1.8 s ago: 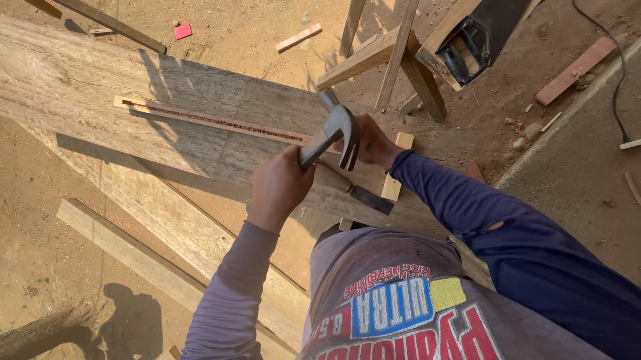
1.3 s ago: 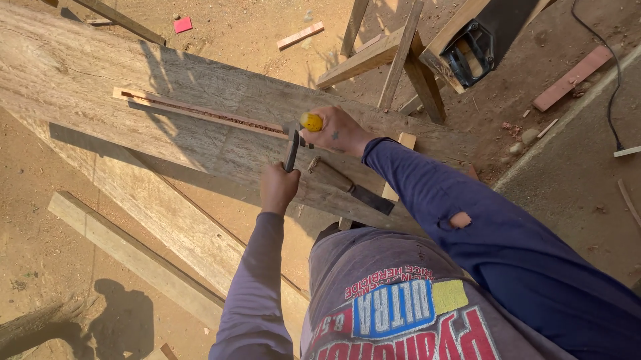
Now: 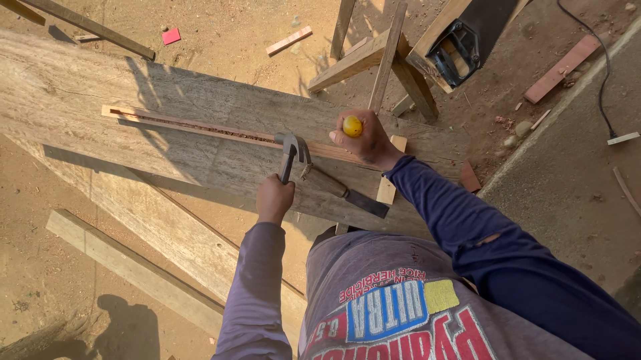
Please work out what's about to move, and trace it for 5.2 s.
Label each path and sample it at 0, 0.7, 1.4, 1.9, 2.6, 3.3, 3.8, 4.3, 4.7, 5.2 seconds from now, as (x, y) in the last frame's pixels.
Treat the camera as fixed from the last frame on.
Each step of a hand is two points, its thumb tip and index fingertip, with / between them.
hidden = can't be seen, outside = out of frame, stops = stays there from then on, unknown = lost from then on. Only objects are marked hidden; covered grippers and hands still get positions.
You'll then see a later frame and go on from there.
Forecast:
steel claw hammer: (289, 157) (290, 156) (289, 155) (291, 157) (287, 154) (323, 136) (326, 135) (317, 137) (321, 147) (288, 157)
yellow-handled chisel: (353, 128) (329, 126) (331, 129) (348, 129) (345, 134) (339, 139) (343, 139) (355, 142) (365, 145) (379, 148)
left hand: (291, 182)/(283, 184) (291, 181)/(283, 183) (291, 182)/(283, 183) (292, 182)/(283, 183) (289, 180)/(283, 182) (310, 162)/(296, 159) (312, 164)/(298, 163) (305, 166)/(295, 163) (311, 171)/(299, 169) (286, 182)/(280, 183)
right hand: (333, 136)/(347, 141) (310, 135)/(333, 135) (312, 136)/(332, 139) (329, 137)/(344, 140) (326, 143)/(341, 144) (329, 145)/(345, 143) (334, 149)/(346, 147) (328, 148)/(339, 146) (334, 155)/(338, 136) (360, 159)/(372, 158)

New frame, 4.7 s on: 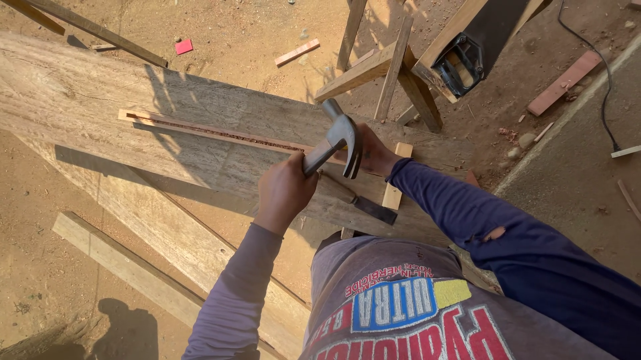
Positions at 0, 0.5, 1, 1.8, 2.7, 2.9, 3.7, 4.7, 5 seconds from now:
steel claw hammer: (327, 147) (293, 158) (296, 159) (296, 157) (295, 158) (295, 156) (321, 141) (317, 145) (315, 152)
yellow-handled chisel: (370, 145) (384, 148) (405, 141) (349, 141) (305, 133) (312, 138) hidden (330, 152) (332, 149)
left hand: (316, 171)/(304, 168) (291, 182)/(285, 183) (297, 183)/(290, 184) (299, 181)/(291, 182) (298, 180)/(291, 181) (298, 180)/(291, 181) (307, 168)/(295, 168) stops
right hand: (339, 155)/(343, 137) (364, 159)/(376, 158) (389, 144)/(395, 151) (332, 151)/(345, 152) (297, 150)/(303, 144) (303, 155)/(309, 149) (330, 152)/(348, 152) (326, 155)/(340, 156) (323, 158)/(332, 152)

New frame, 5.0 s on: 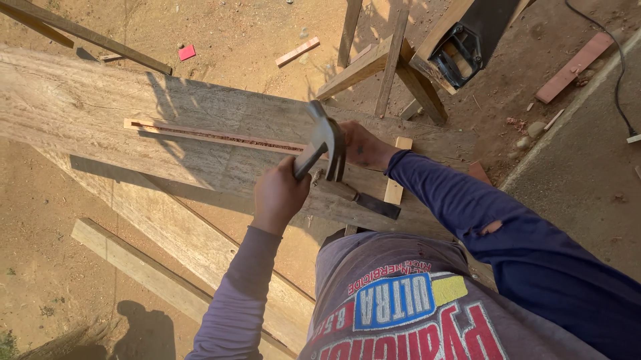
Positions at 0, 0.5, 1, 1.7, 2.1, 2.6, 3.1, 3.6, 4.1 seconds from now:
steel claw hammer: (316, 149) (307, 152) (277, 156) (285, 160) stops
yellow-handled chisel: (333, 146) (336, 140) (307, 138) (419, 130) (371, 129) (364, 132) (363, 133) stops
left hand: (303, 167)/(293, 169) (299, 182)/(290, 184) (285, 177)/(279, 181) (289, 184)/(282, 186) stops
right hand: (324, 155)/(333, 149) (321, 159)/(322, 146) (297, 153)/(304, 148) (400, 125)/(409, 136) (351, 133)/(360, 140) (345, 137)/(356, 143) (344, 141)/(357, 145) (344, 140)/(355, 144) (339, 144)/(352, 146)

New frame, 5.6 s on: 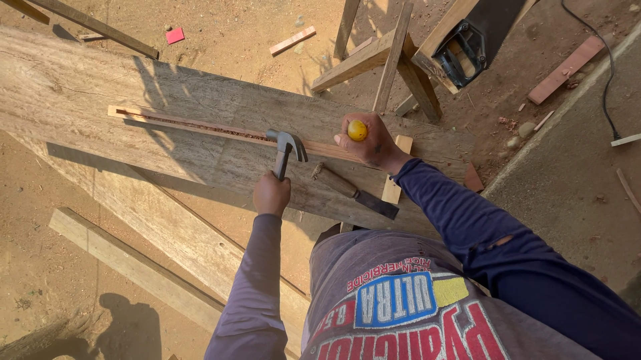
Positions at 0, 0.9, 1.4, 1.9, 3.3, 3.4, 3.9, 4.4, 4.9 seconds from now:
steel claw hammer: (283, 154) (283, 154) (280, 153) (318, 154) (321, 149) (315, 148) (305, 146) (285, 159) (286, 160)
yellow-handled chisel: (357, 132) (356, 133) (351, 139) (349, 139) (349, 137) (349, 137) (339, 139) (382, 139) (388, 129)
left hand: (286, 180)/(278, 181) (286, 180)/(278, 182) (285, 177)/(278, 182) (309, 178)/(298, 176) (309, 175)/(298, 174) (308, 175)/(297, 173) (298, 174)/(290, 175) (287, 184)/(281, 186) (287, 183)/(279, 186)
right hand: (338, 139)/(351, 142) (337, 142)/(351, 143) (332, 145)/(349, 146) (329, 149)/(333, 144) (332, 149)/(340, 146) (331, 151)/(339, 146) (325, 151)/(332, 144) (360, 148)/(374, 150) (366, 135)/(375, 141)

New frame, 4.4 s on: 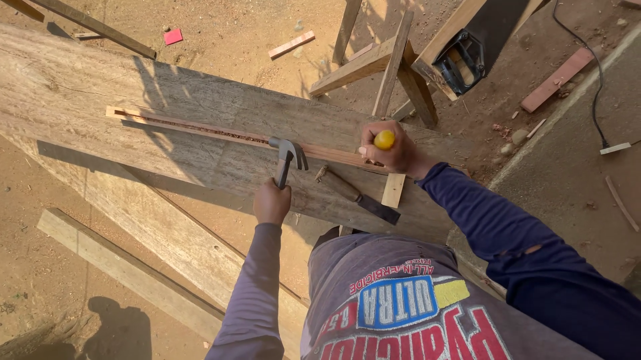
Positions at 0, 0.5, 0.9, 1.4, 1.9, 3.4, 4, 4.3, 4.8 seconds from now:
yellow-handled chisel: (384, 142) (389, 133) (365, 134) (347, 138) (340, 136) (318, 131) (321, 132) stops
right hand: (362, 151)/(375, 153) (367, 138)/(377, 144) (345, 143)/(357, 146) (330, 147)/(348, 147) (322, 146)/(342, 147) (304, 146)/(319, 143) (307, 143)/(323, 141) stops

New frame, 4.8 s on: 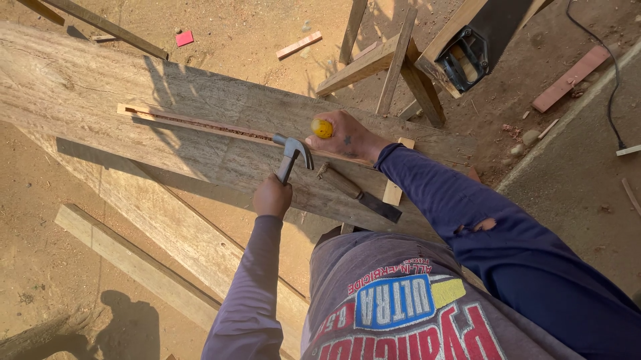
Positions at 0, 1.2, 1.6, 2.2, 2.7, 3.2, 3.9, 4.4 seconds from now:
steel claw hammer: (288, 159) (289, 159) (288, 160) (288, 159) (284, 145) (307, 140) (290, 140) (297, 142)
yellow-handled chisel: (324, 130) (325, 130) (325, 129) (327, 131) (337, 135) (342, 133) (334, 139) (336, 141)
left hand: (287, 184)/(279, 185) (287, 184)/(279, 184) (287, 184)/(279, 185) (287, 184)/(279, 185) (289, 168)/(279, 173) (296, 163)/(286, 166) (292, 164)/(281, 167) (294, 167)/(282, 173)
right hand: (308, 142)/(328, 140) (310, 140)/(330, 138) (310, 140)/(330, 138) (312, 142)/(331, 141) (325, 146)/(340, 142) (329, 144)/(330, 140) (321, 159)/(325, 147) (327, 156)/(326, 144)

